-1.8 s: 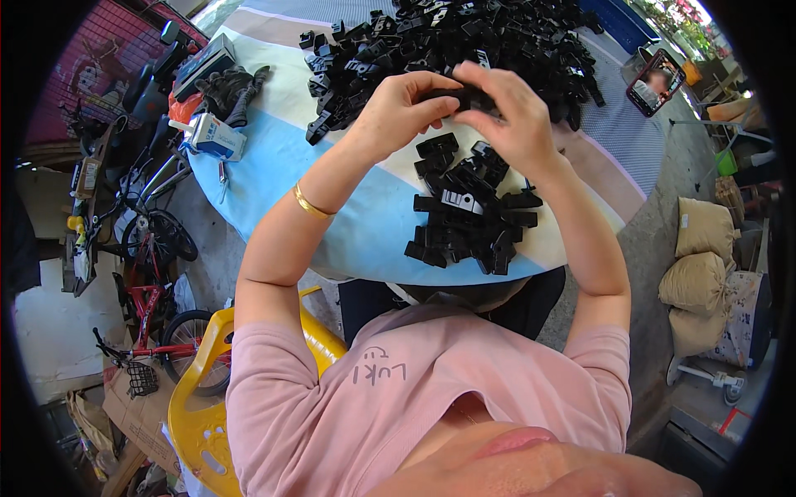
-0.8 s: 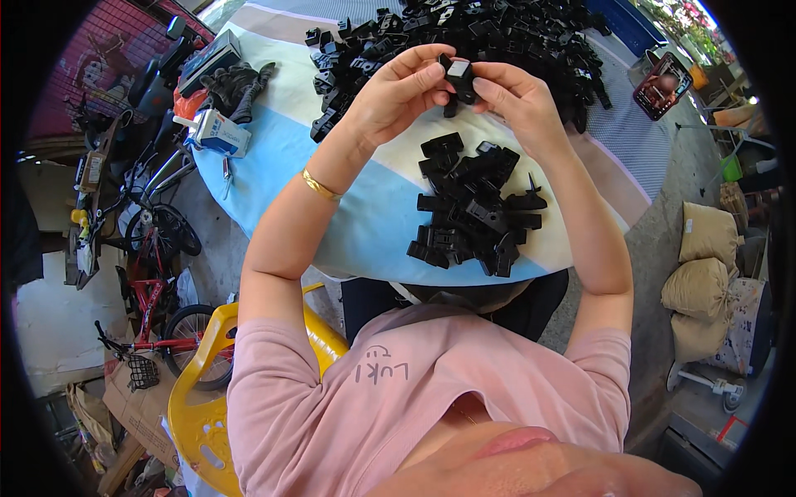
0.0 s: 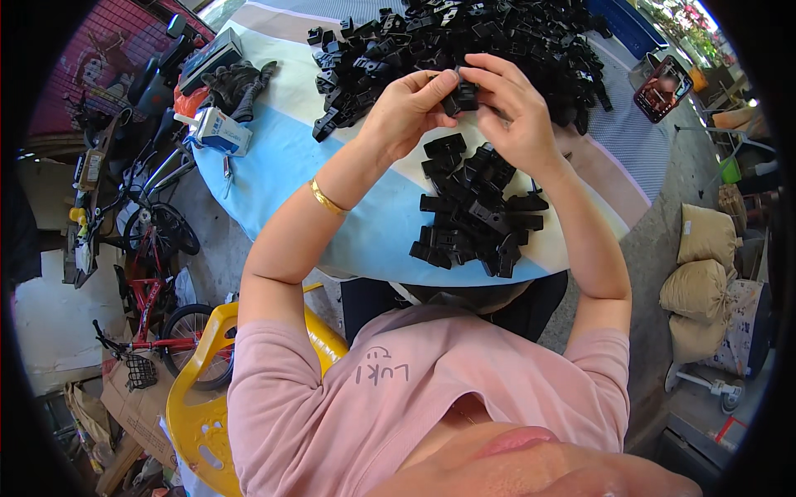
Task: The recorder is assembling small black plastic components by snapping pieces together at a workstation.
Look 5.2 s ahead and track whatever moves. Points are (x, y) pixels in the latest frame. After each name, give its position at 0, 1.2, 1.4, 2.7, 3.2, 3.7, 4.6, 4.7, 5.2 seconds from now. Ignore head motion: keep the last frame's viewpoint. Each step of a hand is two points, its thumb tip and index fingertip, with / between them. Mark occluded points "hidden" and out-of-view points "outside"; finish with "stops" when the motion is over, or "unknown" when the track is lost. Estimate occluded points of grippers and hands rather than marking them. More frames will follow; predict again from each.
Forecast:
black plastic buckle: hidden hidden hidden (510, 82) (466, 100) (462, 100) hidden hidden hidden
left hand: (449, 72)/(458, 79) (477, 103)/(460, 68) (472, 96)/(462, 59) (435, 85)/(432, 59) (450, 70)/(464, 100) (470, 104)/(459, 117) (450, 98)/(452, 89) (442, 88)/(446, 76) (490, 42)/(476, 19)
right hand: (478, 100)/(470, 67) (471, 105)/(476, 67) (471, 90)/(486, 50) (502, 78)/(501, 63) (479, 105)/(477, 76) (473, 113)/(473, 76) (516, 117)/(512, 92) (515, 115)/(510, 90) (509, 87)/(512, 83)

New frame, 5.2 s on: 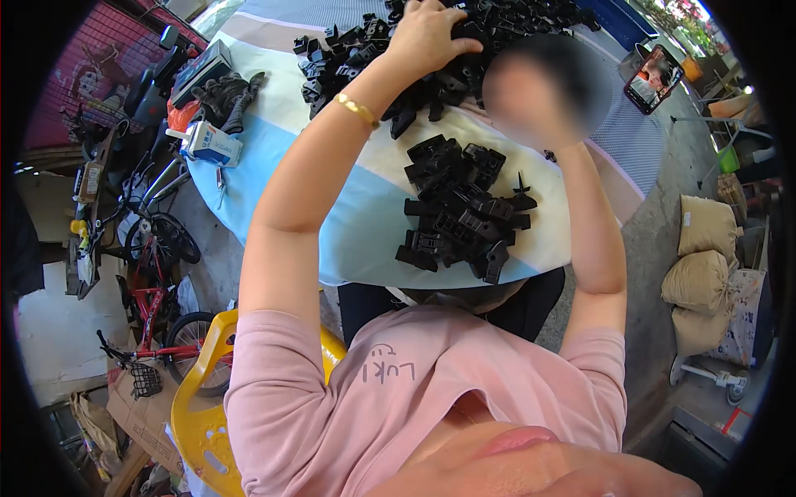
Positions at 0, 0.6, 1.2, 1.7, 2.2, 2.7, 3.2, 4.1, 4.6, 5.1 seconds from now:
black plastic buckle: hidden hidden hidden (462, 77) (453, 93) (482, 167) hidden hidden hidden hidden
left hand: (467, 41)/(453, 19) (441, 102)/(449, 71) (438, 59)/(422, 36) (448, 90)/(459, 64) (445, 91)/(450, 74) (464, 190)/(490, 163) (404, 72)/(388, 60) (444, 108)/(450, 89) (447, 101)/(454, 93) (442, 93)/(445, 93)
right hand: (488, 85)/(491, 80) (486, 82)/(482, 72) (494, 75)/(489, 56) (478, 86)/(480, 56) (460, 100)/(460, 60) (472, 126)/(463, 113) (466, 106)/(464, 87) (466, 96)/(470, 74) (453, 111)/(455, 93) (451, 107)/(460, 68)

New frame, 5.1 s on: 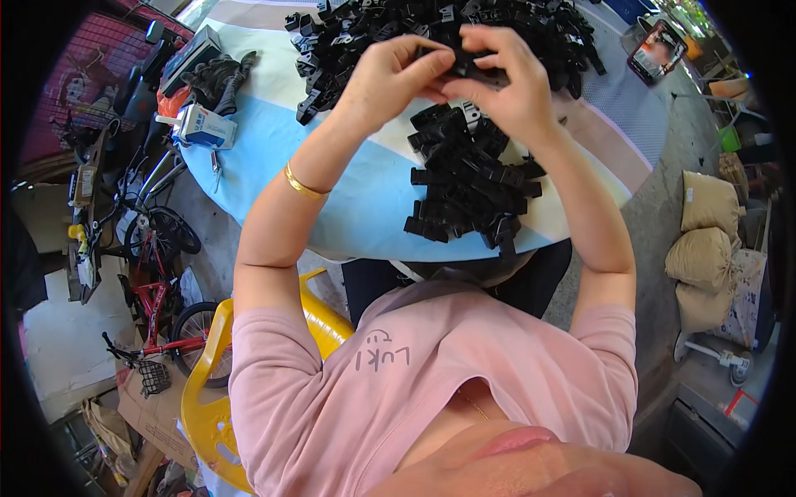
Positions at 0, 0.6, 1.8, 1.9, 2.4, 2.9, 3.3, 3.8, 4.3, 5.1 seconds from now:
bunch of black plastic buckles: hidden hidden (457, 183) (457, 183) (457, 183) (457, 183) (463, 185) (478, 260) hidden hidden
bunch of black plastic buckles: hidden hidden hidden hidden hidden (467, 126) (467, 126) (467, 126) (467, 126) (457, 185)
left hand: (448, 57)/(450, 59) (458, 238)/(465, 160) (442, 253)/(443, 242) (441, 274)/(445, 265) (449, 273)/(452, 250) (461, 277)/(470, 264) (453, 250)/(449, 188) (454, 273)/(477, 252) (455, 271)/(469, 255) (447, 210)/(459, 146)
right hand: (458, 71)/(467, 32) (475, 237)/(481, 174) (472, 279)/(470, 252) (475, 292)/(466, 273) (461, 273)/(461, 264) (471, 298)/(469, 290) (476, 230)/(486, 172) (483, 287)/(477, 284) (480, 272)/(484, 249) (464, 222)/(457, 166)

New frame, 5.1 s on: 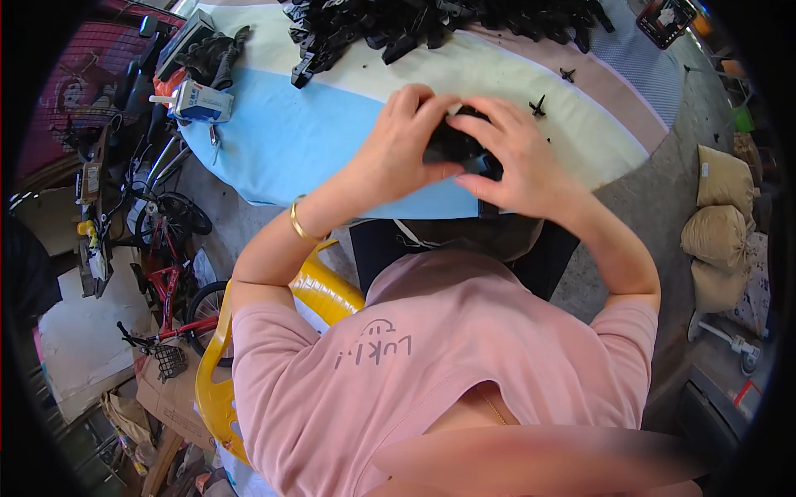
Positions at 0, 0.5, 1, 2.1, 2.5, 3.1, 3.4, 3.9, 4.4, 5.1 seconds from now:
bunch of black plastic buckles: (460, 140) (489, 225) hidden hidden hidden hidden hidden hidden hidden hidden
black plastic buckle: hidden hidden hidden outside (438, 30) (425, 23) (420, 25) (465, 124) (473, 125) (473, 125)
black plastic buckle: hidden hidden hidden hidden hidden hidden hidden (445, 57) (468, 50) (430, 31)
left hand: (451, 167)/(459, 99) (467, 250)/(489, 236) (431, 217)/(443, 206) (389, 4)/outside (397, 48)/(395, 27) (428, 32)/(418, 14) (426, 24)/(419, 11) (468, 137)/(478, 114) (324, 37)/(296, 34) (433, 46)/outside
right hand: (469, 179)/(459, 119) (492, 246)/(483, 239) (530, 229)/(524, 227) outside (443, 37)/(430, 18) (440, 41)/(436, 13) (432, 47)/(431, 17) (452, 69)/(449, 46) (475, 54)/(464, 40) (452, 22)/(437, 10)

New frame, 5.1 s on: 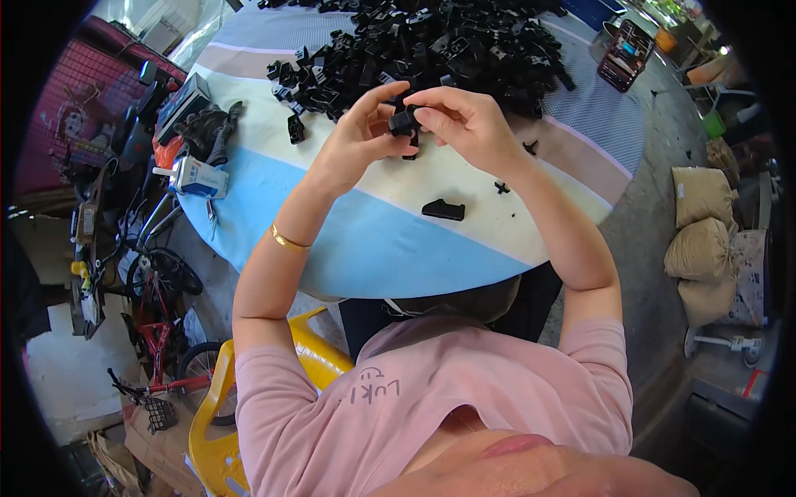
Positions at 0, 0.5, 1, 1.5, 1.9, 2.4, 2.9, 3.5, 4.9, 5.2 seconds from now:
black plastic buckle: (403, 122) (401, 125) (400, 118) (395, 125) (392, 130) (433, 195) (448, 270) stops
black plastic buckle: hidden hidden hidden hidden hidden hidden (419, 130) (396, 116) (393, 204) (393, 204)
left hand: (406, 136)/(405, 86) (390, 136)/(390, 102) (406, 133)/(397, 99) (413, 135)/(401, 108) (407, 131)/(404, 108) (441, 212)/(453, 191) (338, 101)/(318, 83) (410, 141)/(385, 92) (339, 119)/(349, 99) (342, 131)/(349, 110)
right hand: (422, 114)/(409, 101) (418, 108)/(414, 112) (419, 104)/(418, 111) (415, 115)/(413, 114) (413, 124)/(413, 118) (413, 131)/(409, 115) (425, 141)/(413, 117) (410, 127)/(407, 97) (410, 153)/(394, 138) (410, 134)/(402, 115)

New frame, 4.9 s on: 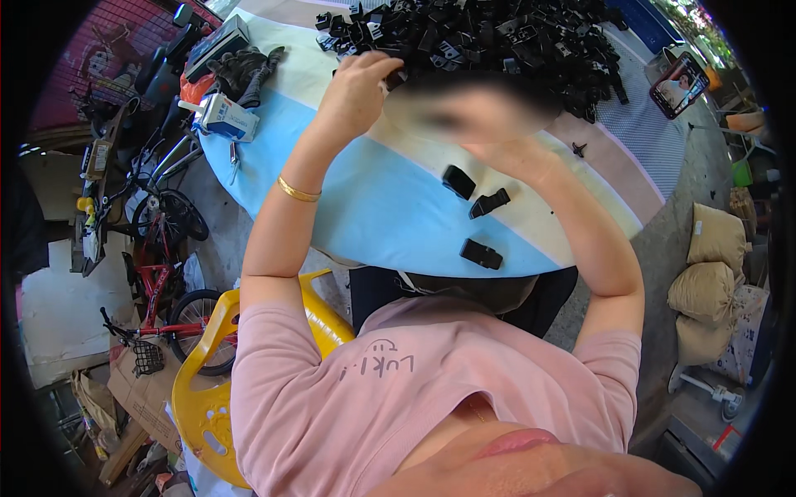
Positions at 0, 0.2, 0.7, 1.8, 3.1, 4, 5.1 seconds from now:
black plastic buckle: (393, 80) (397, 83) hidden (441, 100) (479, 180) stops
black plastic buckle: hidden hidden hidden hidden (469, 73) (471, 131) (477, 165)
left hand: (389, 79)/(404, 61) (389, 92)/(400, 72) (441, 86)/(456, 85) (457, 119)/(461, 91) (460, 79)/(466, 63) (474, 130)/(476, 111) (469, 110)/(469, 85)
right hand: (459, 128)/(445, 109) (464, 109)/(459, 88) (467, 97)/(467, 72) (490, 76)/(504, 46) (483, 92)/(481, 59) (505, 74)/(506, 48) (504, 88)/(499, 50)

